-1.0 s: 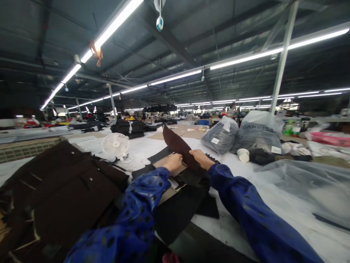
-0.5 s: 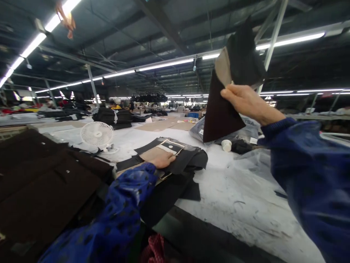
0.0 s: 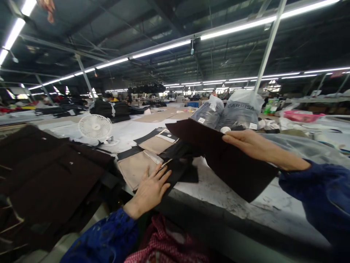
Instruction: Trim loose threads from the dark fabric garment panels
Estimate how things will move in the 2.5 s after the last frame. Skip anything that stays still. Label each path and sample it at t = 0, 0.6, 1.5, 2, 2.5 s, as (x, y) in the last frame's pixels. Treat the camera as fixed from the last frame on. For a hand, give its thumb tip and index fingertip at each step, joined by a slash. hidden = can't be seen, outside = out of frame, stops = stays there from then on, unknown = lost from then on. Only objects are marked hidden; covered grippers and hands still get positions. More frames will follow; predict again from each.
dark garment panel with tan pocket: (224, 156) (218, 109) (181, 125) (169, 130) (186, 125)
small metal thread snips: (165, 164) (165, 164) (165, 164) (138, 156) hidden
left hand: (168, 186)/(172, 172) (164, 175)/(168, 170) (152, 181)/(165, 177) (135, 165)/(143, 161) (116, 169)/(119, 164)
right hand: (221, 139)/(234, 148) (230, 101)/(232, 110) unknown

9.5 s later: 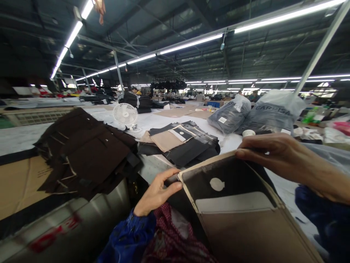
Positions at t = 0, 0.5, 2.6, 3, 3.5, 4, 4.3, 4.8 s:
dark garment panel with tan pocket: (241, 219) (229, 216) (221, 215) (221, 217) (222, 217) (224, 218) (224, 217) (227, 222)
small metal thread snips: (172, 179) (179, 178) (178, 186) (179, 187) (180, 187) (181, 188) (183, 188) (184, 189)
black fabric strip: hidden hidden (296, 171) (298, 172) (268, 173) (255, 173) (269, 169) (262, 158)
left hand: (182, 180)/(186, 178) (188, 180)/(187, 187) (182, 187)/(183, 179) (183, 187)/(190, 181) (190, 184)/(189, 182) (191, 185)/(190, 185) (192, 183)/(192, 181) (195, 186)/(195, 187)
right hand: (234, 151)/(245, 161) (212, 151)/(214, 155) (310, 181)/(332, 188) (316, 182)/(330, 188) (270, 158)/(266, 162) (261, 173)/(265, 175) (265, 161)/(267, 165) (260, 153)/(261, 160)

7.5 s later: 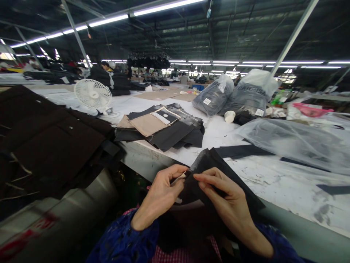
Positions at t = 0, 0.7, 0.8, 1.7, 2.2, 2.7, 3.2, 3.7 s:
dark garment panel with tan pocket: (202, 208) (201, 208) (202, 208) (210, 210) (214, 212) (202, 206) (216, 200) (215, 197)
small metal thread snips: (179, 178) (179, 178) (180, 178) (182, 179) (186, 179) (174, 179) (166, 173) (166, 174)
black fabric strip: (192, 186) (192, 186) (192, 186) (207, 191) (211, 197) (216, 195) (238, 207) (230, 199)
black fabric strip: (238, 151) (238, 151) (238, 151) (238, 151) (238, 151) (238, 151) (238, 151) (251, 150)
left hand: (189, 179)/(194, 175) (189, 178)/(194, 174) (188, 180)/(194, 174) (191, 178)/(194, 178) (192, 183)/(198, 182) (187, 179)/(185, 184) (177, 174)/(178, 177) (176, 174)/(176, 176)
right hand: (201, 183)/(193, 176) (200, 181)/(191, 176) (200, 181)/(190, 176) (209, 174)/(200, 165) (199, 177)/(197, 175) (209, 163)/(205, 162) (245, 127)/(236, 132) (241, 145)/(239, 145)

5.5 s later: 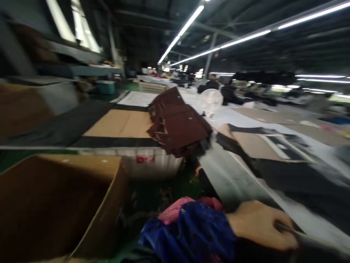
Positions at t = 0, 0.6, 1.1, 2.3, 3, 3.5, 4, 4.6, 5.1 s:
small metal thread snips: (287, 229) hidden hidden hidden hidden (298, 239) (288, 232) (299, 241) (279, 254)

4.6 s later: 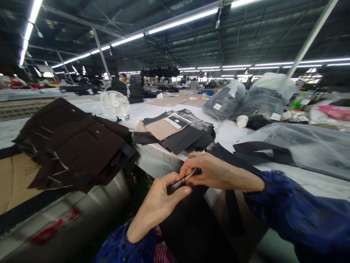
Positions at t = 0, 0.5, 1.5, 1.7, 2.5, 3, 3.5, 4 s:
dark garment panel with tan pocket: (219, 212) (229, 205) (187, 143) (195, 104) (183, 150) (187, 149) (191, 149) (191, 150)
small metal thread snips: (177, 186) (174, 203) hidden hidden hidden hidden hidden hidden
black fabric strip: (234, 213) (233, 218) (206, 120) (187, 73) (187, 144) (189, 144) (192, 145) (192, 146)
black fabric strip: (200, 216) (192, 225) (181, 131) (198, 88) (172, 163) (173, 165) (176, 166) (176, 167)
left hand: (190, 185)/(186, 191) (186, 205)/(182, 217) (159, 112)/(159, 112) (163, 101)/(162, 105) (224, 171)/(225, 168) (222, 165)/(217, 169) stops
right hand: (187, 184)/(182, 180) (207, 148)/(199, 142) (212, 110)/(210, 107) (228, 101)/(224, 99) (225, 157)/(217, 158) (229, 165)/(228, 167) (235, 162)/(234, 164) (233, 164)/(232, 167)

